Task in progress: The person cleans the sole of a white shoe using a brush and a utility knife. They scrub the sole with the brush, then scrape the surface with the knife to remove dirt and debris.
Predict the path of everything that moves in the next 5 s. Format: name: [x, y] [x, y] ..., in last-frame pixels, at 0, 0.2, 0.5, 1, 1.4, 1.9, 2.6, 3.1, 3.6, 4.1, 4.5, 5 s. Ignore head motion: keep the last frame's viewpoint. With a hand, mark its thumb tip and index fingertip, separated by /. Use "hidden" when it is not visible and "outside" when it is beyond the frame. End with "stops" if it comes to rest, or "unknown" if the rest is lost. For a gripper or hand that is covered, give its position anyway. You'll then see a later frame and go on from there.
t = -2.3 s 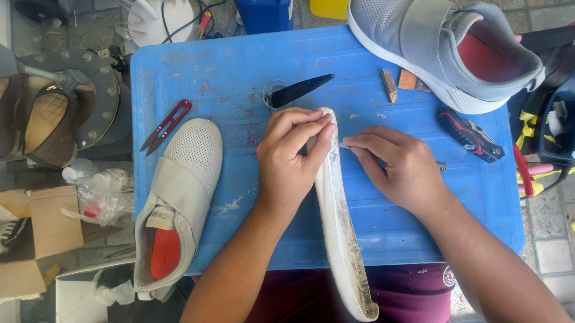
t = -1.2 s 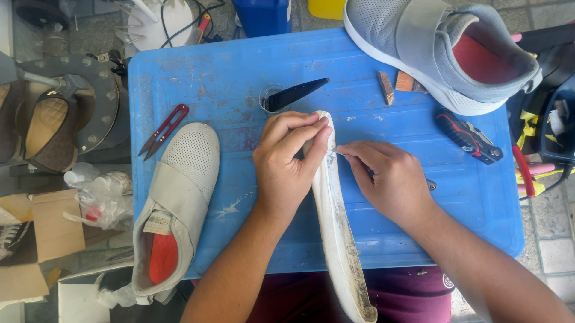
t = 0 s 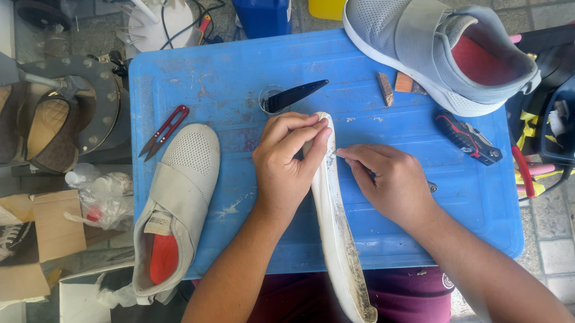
slim utility knife with red end: [385, 170] [384, 171] [384, 171] [384, 172] [379, 174] [382, 176] [378, 178] [377, 181] [372, 184] stops
right hand: [351, 161]/[344, 151] [350, 160]/[342, 149] [350, 162]/[342, 152] [350, 164]/[343, 154] [347, 163]/[340, 152] [348, 166]/[341, 154] [347, 169]/[341, 157] [343, 172]/[337, 161] [341, 171]/[337, 161] [337, 166]/[332, 158] [339, 169]/[336, 160] [339, 171]/[336, 162]

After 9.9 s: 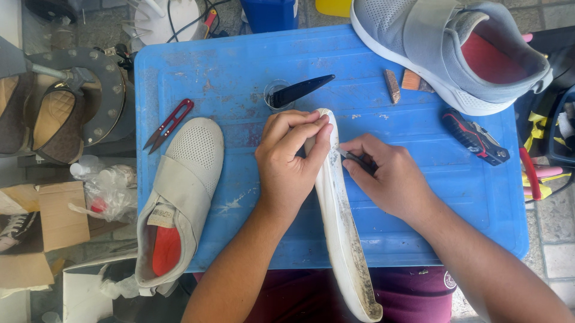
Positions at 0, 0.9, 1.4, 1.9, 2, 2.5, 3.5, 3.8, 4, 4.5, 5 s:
detached white shoe sole: [340, 218] [340, 218] [348, 227] [352, 231] [355, 232] [360, 215] [371, 216] stops
slim utility knife with red end: [378, 177] [387, 166] [387, 165] [393, 158] [395, 157] [386, 168] [383, 172] stops
left hand: [329, 126]/[326, 120] [330, 126]/[326, 119] [327, 139]/[327, 127] [333, 147]/[331, 125] [336, 151]/[333, 127] [309, 151]/[300, 134] [318, 153]/[305, 130] [315, 154]/[306, 124] [313, 154]/[307, 127] stops
right hand: [347, 163]/[345, 148] [337, 157]/[345, 157] [343, 163]/[350, 161] [350, 163]/[356, 162] [355, 160]/[357, 155] [359, 169]/[345, 149] [351, 170]/[340, 157] [350, 169]/[340, 156] [349, 170]/[339, 156] stops

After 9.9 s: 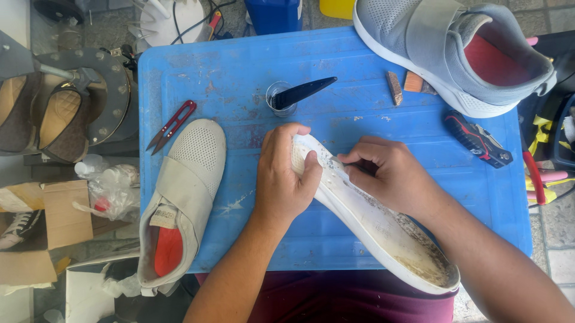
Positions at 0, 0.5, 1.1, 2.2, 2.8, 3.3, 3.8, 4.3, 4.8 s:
slim utility knife with red end: [382, 174] [384, 173] [393, 139] [393, 139] [392, 136] [389, 136] [394, 138] [393, 139] [393, 152]

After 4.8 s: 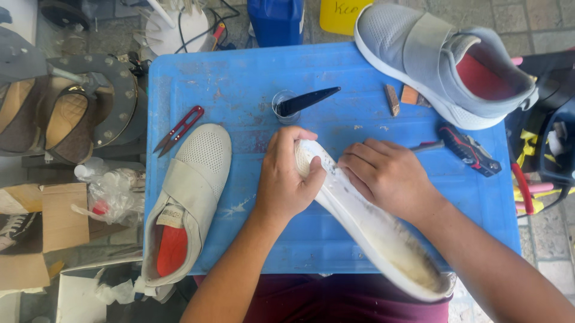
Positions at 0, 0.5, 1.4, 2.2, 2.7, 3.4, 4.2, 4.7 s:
detached white shoe sole: [370, 222] [343, 238] [346, 229] [346, 232] [348, 232] [347, 233] [348, 231] [351, 229]
slim utility knife with red end: [393, 154] [399, 170] [403, 177] [408, 176] [406, 178] [413, 173] [402, 171] [407, 172]
left hand: [317, 159]/[309, 137] [352, 163]/[352, 142] [353, 155]/[349, 138] [353, 156]/[350, 139] [356, 157]/[352, 139] stops
right hand: [348, 174]/[345, 163] [355, 184]/[357, 170] [352, 180]/[358, 175] [356, 179]/[360, 174] [355, 183]/[358, 176] [359, 178]/[363, 171] [361, 184]/[364, 175] [365, 187]/[357, 176]

